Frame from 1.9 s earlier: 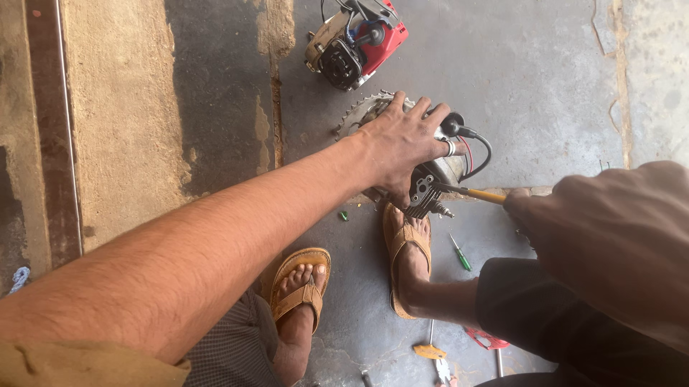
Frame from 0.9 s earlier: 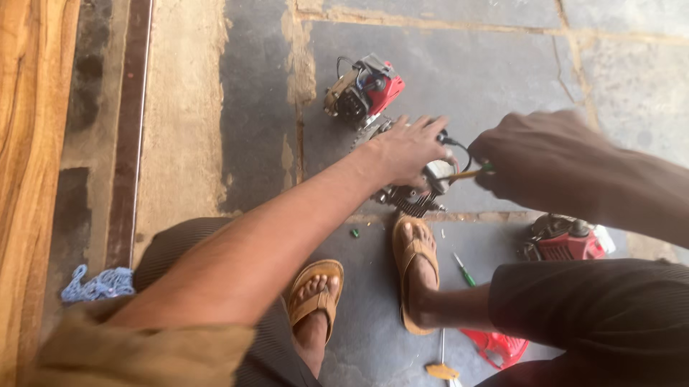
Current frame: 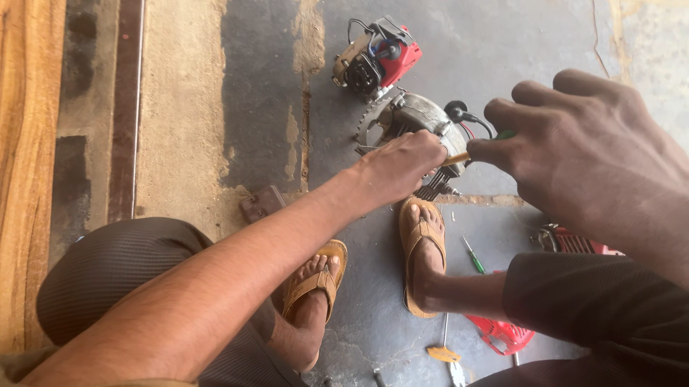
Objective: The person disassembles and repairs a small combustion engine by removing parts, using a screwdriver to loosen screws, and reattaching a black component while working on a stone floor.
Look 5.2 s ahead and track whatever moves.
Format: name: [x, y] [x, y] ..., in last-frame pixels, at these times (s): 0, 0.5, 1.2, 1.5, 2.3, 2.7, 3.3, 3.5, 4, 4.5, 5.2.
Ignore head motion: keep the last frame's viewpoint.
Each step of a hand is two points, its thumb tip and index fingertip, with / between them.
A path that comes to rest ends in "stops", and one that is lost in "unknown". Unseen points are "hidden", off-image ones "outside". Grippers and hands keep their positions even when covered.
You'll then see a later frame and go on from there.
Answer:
long screwdriver with green handle and yellow shaft: [466, 157] [461, 157] [455, 175] [460, 166] [466, 181] [455, 180] [462, 176] [461, 174] [468, 174] [451, 175] [511, 163]
left hand: [426, 168]/[429, 164] [425, 163]/[434, 155] [396, 179]/[443, 123] [390, 164]/[449, 122] [385, 161]/[443, 111] [387, 167]/[442, 112] [390, 149]/[450, 111] [395, 148]/[453, 114] [397, 148]/[449, 115] [397, 163]/[451, 114] [389, 157]/[447, 110]
right hand: [523, 175]/[479, 151] [524, 193]/[483, 155] [504, 192]/[468, 155] [510, 194]/[501, 169] [517, 226]/[505, 200] [493, 192]/[487, 193] [526, 200]/[475, 165] [530, 210]/[489, 168] [518, 215]/[485, 167] [500, 190]/[505, 187] [566, 188]/[531, 157]

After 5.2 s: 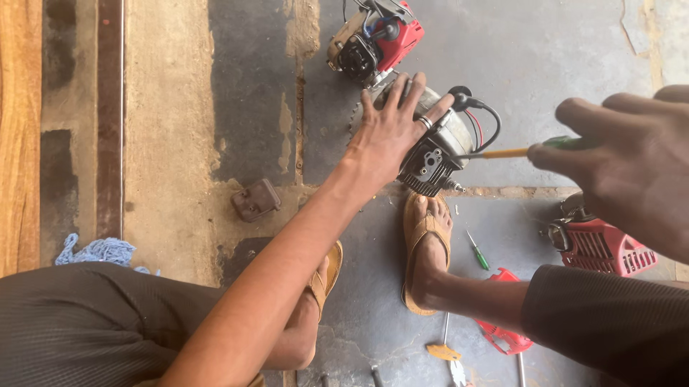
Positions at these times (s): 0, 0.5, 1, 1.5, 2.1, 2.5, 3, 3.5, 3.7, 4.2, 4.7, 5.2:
bare grey metal engine block: [431, 138] [433, 135] [435, 135] [431, 138] [432, 139] [434, 138] [434, 139] [441, 150] [441, 144] [448, 139] [434, 133] [448, 106]
long screwdriver with green handle and yellow shaft: [521, 152] [519, 150] [504, 157] [483, 154] [486, 155] [490, 154] [534, 155] [465, 290] [453, 314] [441, 300] stops
left hand: [389, 144]/[452, 92] [392, 148]/[451, 95] [393, 149]/[448, 97] [386, 149]/[449, 97] [398, 145]/[452, 96] [392, 143]/[451, 98] [388, 146]/[451, 93] [401, 170]/[451, 103] [418, 197]/[442, 99] [442, 197]/[452, 102] [440, 191]/[445, 100] [467, 170]/[394, 81]
right hand: [583, 181]/[544, 146] [583, 186]/[546, 149] [544, 195]/[527, 146] [529, 168]/[540, 142] [540, 165]/[528, 132] [530, 173]/[532, 144] [571, 175]/[570, 142] [507, 296]/[506, 281] [451, 336]/[450, 319] [485, 278]/[481, 262] [500, 110]/[458, 122] [538, 68]/[514, 71]

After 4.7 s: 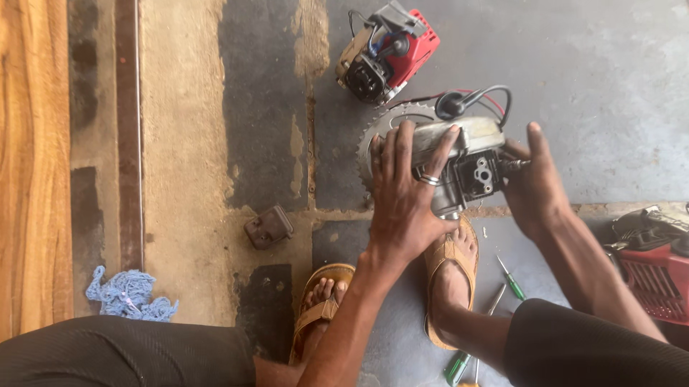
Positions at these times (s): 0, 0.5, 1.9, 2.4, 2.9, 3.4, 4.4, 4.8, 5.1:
bare grey metal engine block: [452, 159] [435, 145] [462, 145] [448, 141] [406, 181] stops
dark brown box-shaped muffler: [268, 227] [268, 227] [268, 227] [268, 227] [268, 227] [268, 227] [280, 220] [285, 193] [378, 194]
toothed metal sprocket: [401, 147] [401, 147] [401, 147] [399, 142] [408, 159] [420, 179] stops
left hand: [460, 226]/[453, 130] [475, 219]/[377, 123] [391, 133]/[430, 137] [395, 139]/[398, 152] [359, 166]/[362, 159] [275, 176]/[269, 165] [281, 244]/[262, 207] [282, 218]/[275, 176] [326, 192]/[370, 123]
right hand: [535, 128]/[487, 140] [567, 92]/[544, 87] [479, 104]/[476, 90] [456, 104]/[464, 90] [471, 153]/[488, 107] [526, 245]/[524, 201] [545, 335]/[516, 280] [525, 331]/[493, 264] [446, 241]/[460, 106]

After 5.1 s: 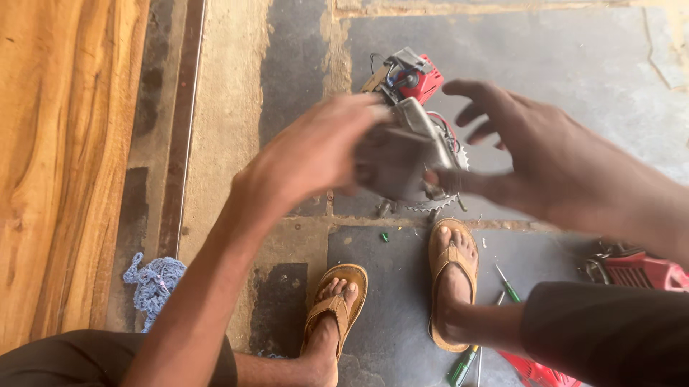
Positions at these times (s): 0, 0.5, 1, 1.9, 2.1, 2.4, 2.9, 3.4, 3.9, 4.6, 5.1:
dark brown box-shaped muffler: [393, 161] [481, 142] [417, 125] [335, 152] [348, 144] [343, 149] [343, 153] [352, 153] [363, 151] [371, 149] [377, 148]
left hand: [353, 172]/[387, 120] [411, 142]/[475, 24] [388, 122]/[388, 116] [300, 131]/[308, 132] [322, 130]/[335, 135] [320, 135]/[337, 141] [324, 149]/[341, 152] [327, 146]/[343, 149] [338, 145]/[342, 142] [354, 154]/[339, 127] [388, 173]/[357, 131]
right hand: [440, 185]/[448, 101] [481, 112]/[467, 89] [425, 93]/[435, 78] [335, 139]/[349, 104] [349, 128]/[359, 113] [350, 126]/[368, 130] [344, 132]/[364, 127] [349, 133]/[368, 125] [363, 132]/[371, 124] [367, 132]/[375, 123] [359, 160]/[367, 144]

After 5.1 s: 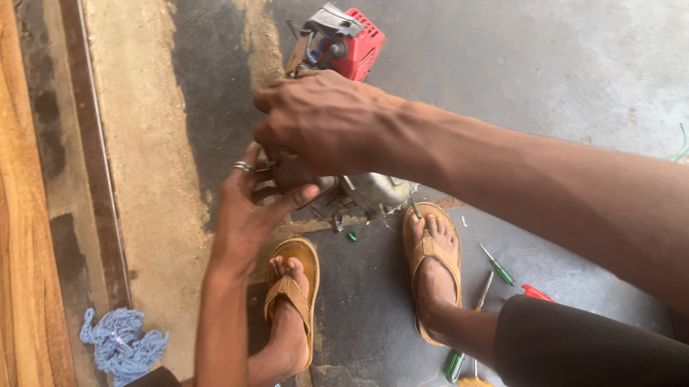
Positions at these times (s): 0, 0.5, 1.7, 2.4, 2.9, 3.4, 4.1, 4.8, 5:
left hand: [318, 195]/[281, 132] [315, 202]/[264, 133] [318, 202]/[264, 132] [335, 207]/[254, 132] stops
right hand: [287, 175]/[295, 150] [299, 171]/[285, 147] [322, 163]/[289, 155] [322, 163]/[262, 152] [320, 158]/[287, 144] [325, 153]/[287, 146] [329, 145]/[289, 142] [318, 147]/[262, 149] [329, 151]/[286, 144]

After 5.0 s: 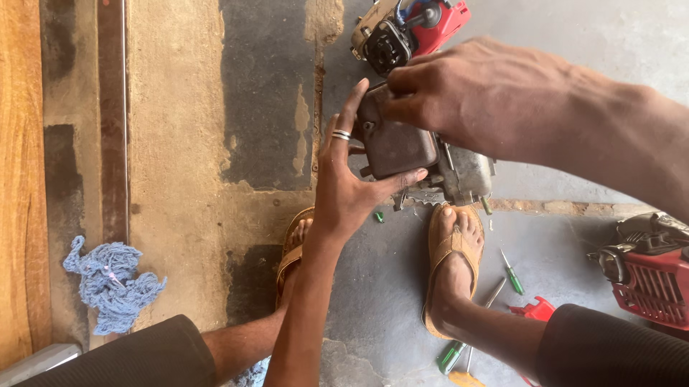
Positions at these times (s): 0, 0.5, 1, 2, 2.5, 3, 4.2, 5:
dark brown box-shaped muffler: [396, 132] [394, 134] [390, 135] [394, 143] [394, 138] [394, 140] [394, 144] [392, 152]
left hand: [426, 179]/[364, 83] [426, 179]/[363, 84] [424, 181]/[361, 87] [427, 178]/[362, 87] [427, 175]/[372, 102] [424, 174]/[368, 100] [420, 173]/[369, 112] [415, 177]/[371, 116]
right hand: [441, 120]/[391, 102] [433, 119]/[378, 100] [434, 121]/[380, 105] [408, 137]/[354, 113] [395, 127]/[343, 109] [387, 130]/[338, 114] [386, 146]/[348, 129] [399, 147]/[351, 123]

